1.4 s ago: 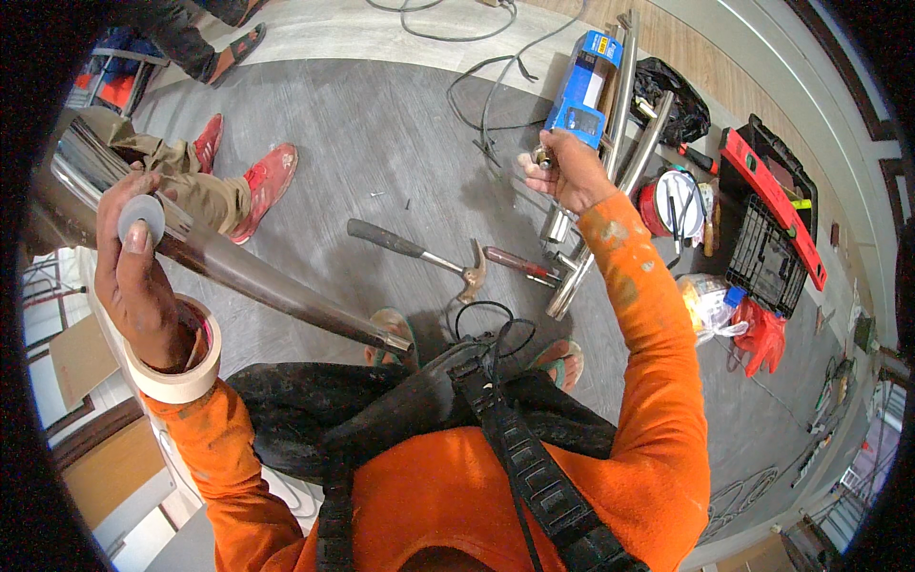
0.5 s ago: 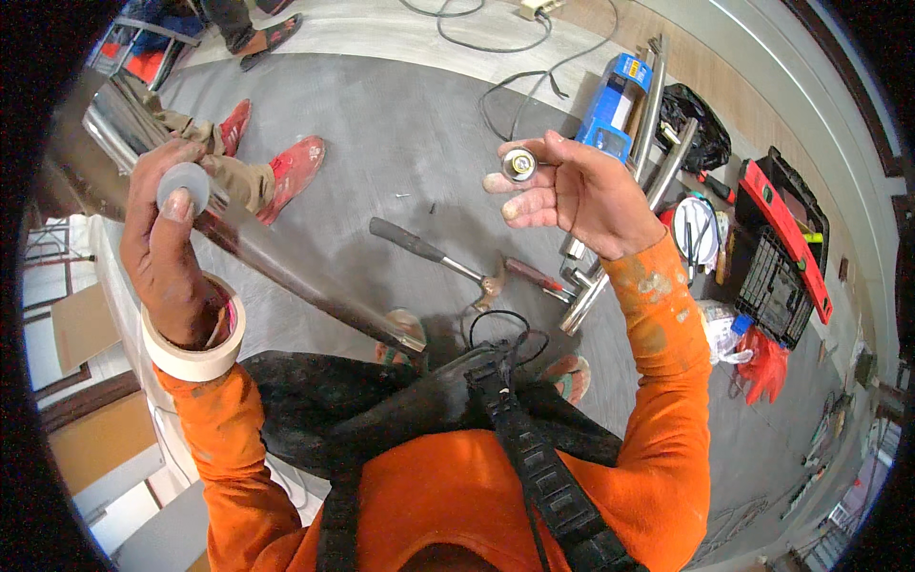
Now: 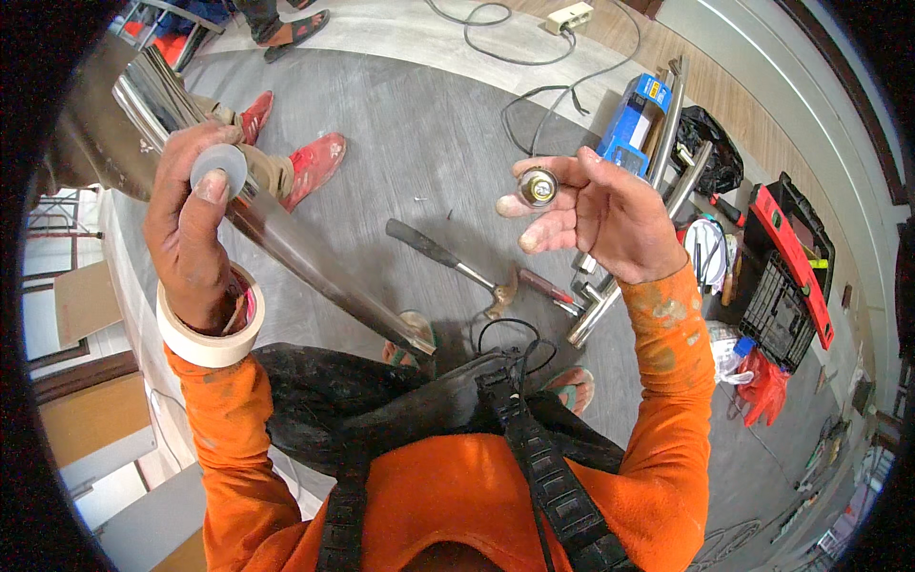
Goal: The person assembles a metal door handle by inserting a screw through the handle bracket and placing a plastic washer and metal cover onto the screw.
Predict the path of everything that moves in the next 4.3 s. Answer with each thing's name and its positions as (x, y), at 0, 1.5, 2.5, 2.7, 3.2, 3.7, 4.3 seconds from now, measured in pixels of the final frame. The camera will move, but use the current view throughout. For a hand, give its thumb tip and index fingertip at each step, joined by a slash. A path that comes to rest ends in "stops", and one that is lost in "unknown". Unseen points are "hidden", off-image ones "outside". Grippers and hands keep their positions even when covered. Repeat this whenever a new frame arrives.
long curved steel door handle: (283, 240) (288, 238) (255, 246) (255, 244) (262, 243) (269, 240) (280, 263)
translucent plastic washer: (219, 172) (224, 167) (219, 175) (218, 174) (235, 164) (278, 148) (401, 136)
long screw with brass head: (539, 187) (546, 191) (541, 181) (528, 182) (436, 128) (316, 112) (402, 110)
round metal cover: (538, 186) (553, 181) (545, 173) (532, 176) hidden hidden (392, 155)
left hand: (213, 176)/(228, 134) (218, 172)/(232, 131) (200, 185)/(244, 138) (201, 181)/(248, 138) (222, 166)/(255, 131) (270, 158)/(293, 117) (300, 182)/(286, 121)
right hand: (592, 143)/(520, 172) (555, 212)/(540, 165) (544, 202)/(533, 155) (535, 200)/(521, 157) (464, 172)/(444, 160) (300, 174)/(297, 174) (421, 144)/(406, 154)

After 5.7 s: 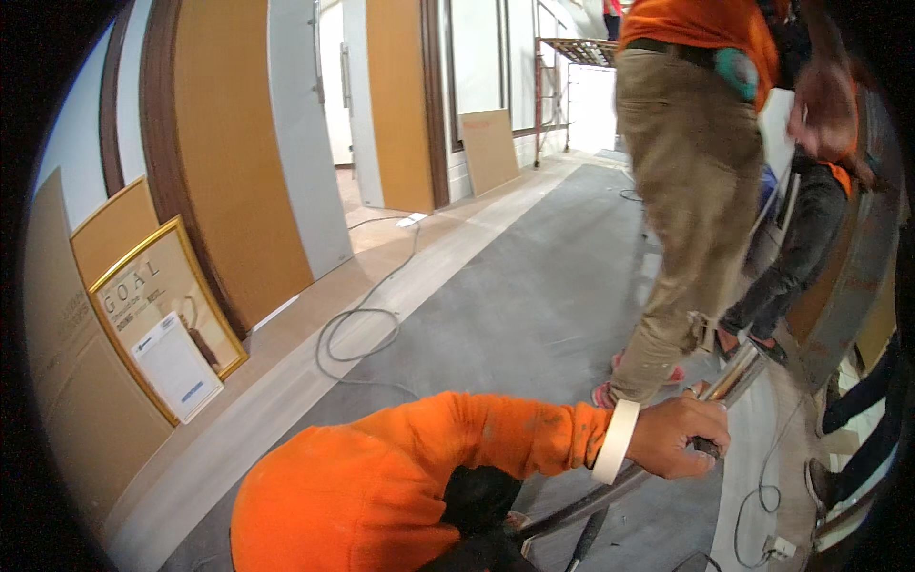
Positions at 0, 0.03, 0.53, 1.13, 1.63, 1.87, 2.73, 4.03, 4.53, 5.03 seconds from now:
long curved steel door handle: (618, 486) (621, 486) (675, 506) (675, 501) (674, 488) (664, 498) (688, 544) hidden outside outside
left hand: (706, 465)/(714, 453) (707, 466)/(716, 454) (708, 486)/(722, 480) (704, 477)/(731, 465) (699, 487)/(726, 408) (686, 503)/(713, 449) (697, 561)/(689, 554) outside outside outside

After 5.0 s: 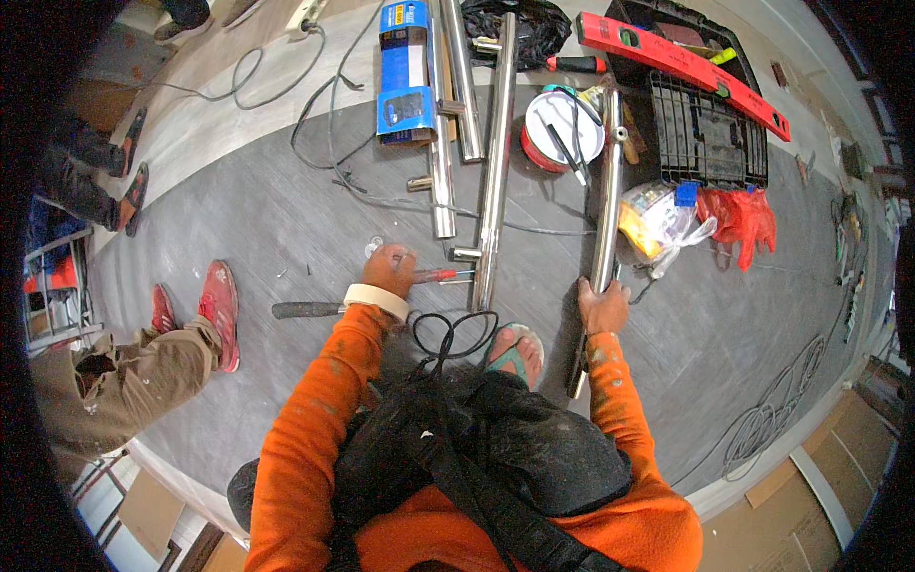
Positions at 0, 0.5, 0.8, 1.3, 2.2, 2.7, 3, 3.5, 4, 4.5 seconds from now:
long curved steel door handle: (606, 229) (525, 217) stops
long screw with brass head: hidden (578, 239) (555, 250) (560, 252) (554, 256) stops
left hand: (412, 255)/(404, 257) (390, 252)/(380, 251) (378, 244)/(364, 241) (372, 230)/(342, 225) (418, 253)/(344, 227) (419, 253)/(344, 228) unknown
right hand: (586, 282)/(610, 290) (571, 275)/(575, 247) (543, 273)/(549, 261) (535, 264)/(553, 245) (495, 58)/(515, 50) (524, 40)/(533, 40) (527, 39)/(536, 41) (541, 24)/(538, 25) (542, 20)/(541, 17) (572, 12)/(570, 30)

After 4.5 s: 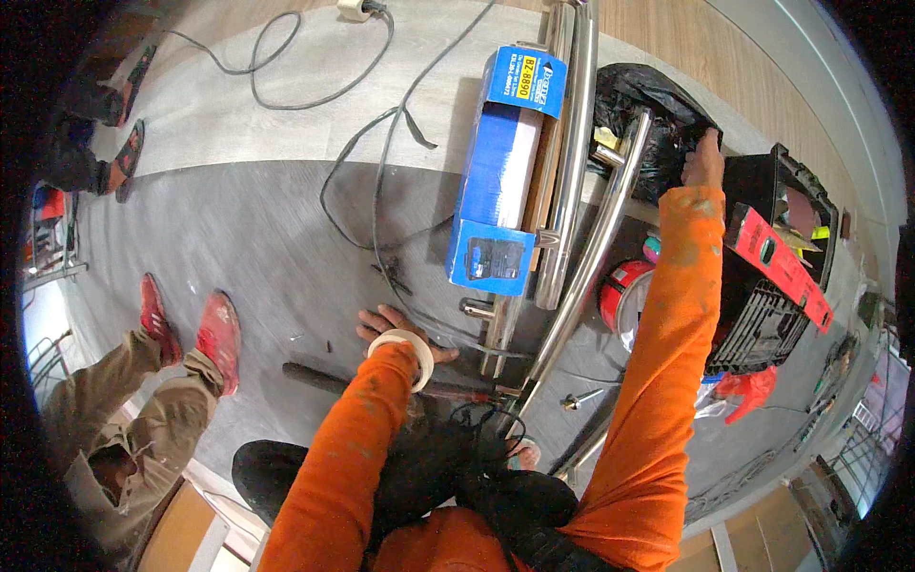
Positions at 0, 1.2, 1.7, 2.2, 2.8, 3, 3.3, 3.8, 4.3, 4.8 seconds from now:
short silver screw: hidden hidden (657, 183) (636, 392) (598, 402) (598, 407) (628, 403) (651, 420) (581, 429) (506, 431)
right hand: (712, 124)/(699, 142) (688, 135)/(694, 140) (651, 192)/(650, 184) (633, 396)/(633, 387) (606, 412)/(602, 398) (607, 416)/(604, 404) (639, 415)/(636, 403) (661, 430)/(656, 420) (557, 445)/(556, 440) (520, 436)/(518, 434)

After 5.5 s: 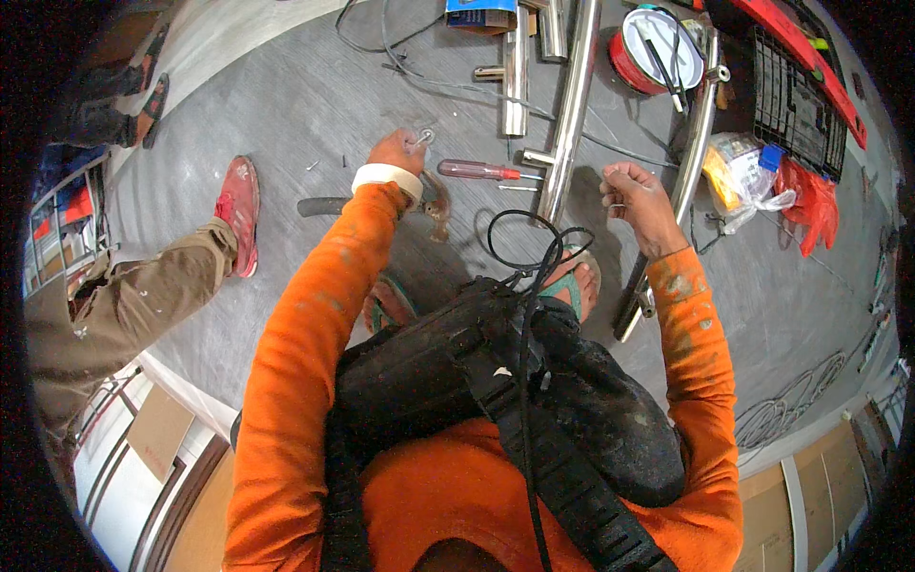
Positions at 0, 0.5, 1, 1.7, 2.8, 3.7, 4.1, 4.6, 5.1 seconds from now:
short silver screw: (420, 140) (424, 138) (419, 136) (417, 134) (425, 137) (465, 108) (476, 97) hidden hidden
small hex key: (615, 206) (675, 206) hidden hidden hidden hidden hidden hidden hidden
left hand: (423, 145)/(410, 143) (425, 142)/(410, 139) (427, 140)/(411, 133) (425, 144)/(407, 135) (431, 148)/(416, 133) (455, 109)/(455, 107) (460, 105)/(466, 105) (418, 161)/(379, 136) unknown
right hand: (611, 169)/(608, 177) (686, 174)/(677, 178) (693, 184)/(689, 193) (647, 244)/(656, 248) (640, 266)/(649, 274) (543, 122)/(547, 106) (490, 97)/(491, 86) (499, 69)/(496, 60) (490, 71)/(496, 66)

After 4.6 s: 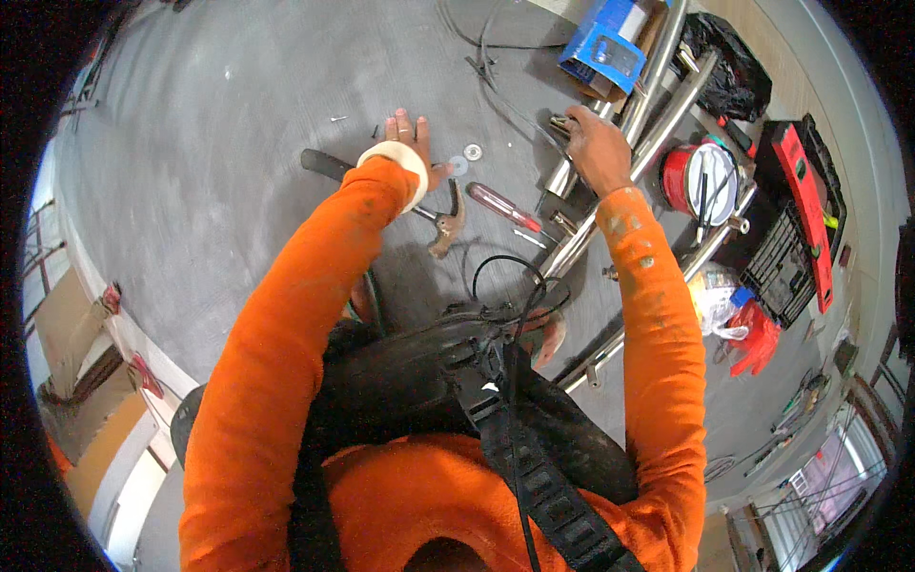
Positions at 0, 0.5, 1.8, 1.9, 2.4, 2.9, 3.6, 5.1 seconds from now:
short silver screw: hidden hidden (557, 121) (556, 122) (557, 120) (557, 116) (545, 93) (522, 73)
right hand: (572, 125)/(572, 114) (563, 123)/(569, 119) (558, 127)/(566, 120) (557, 127)/(567, 122) (560, 127)/(566, 120) (563, 125)/(569, 120) (553, 107)/(563, 101) (539, 100)/(538, 82)

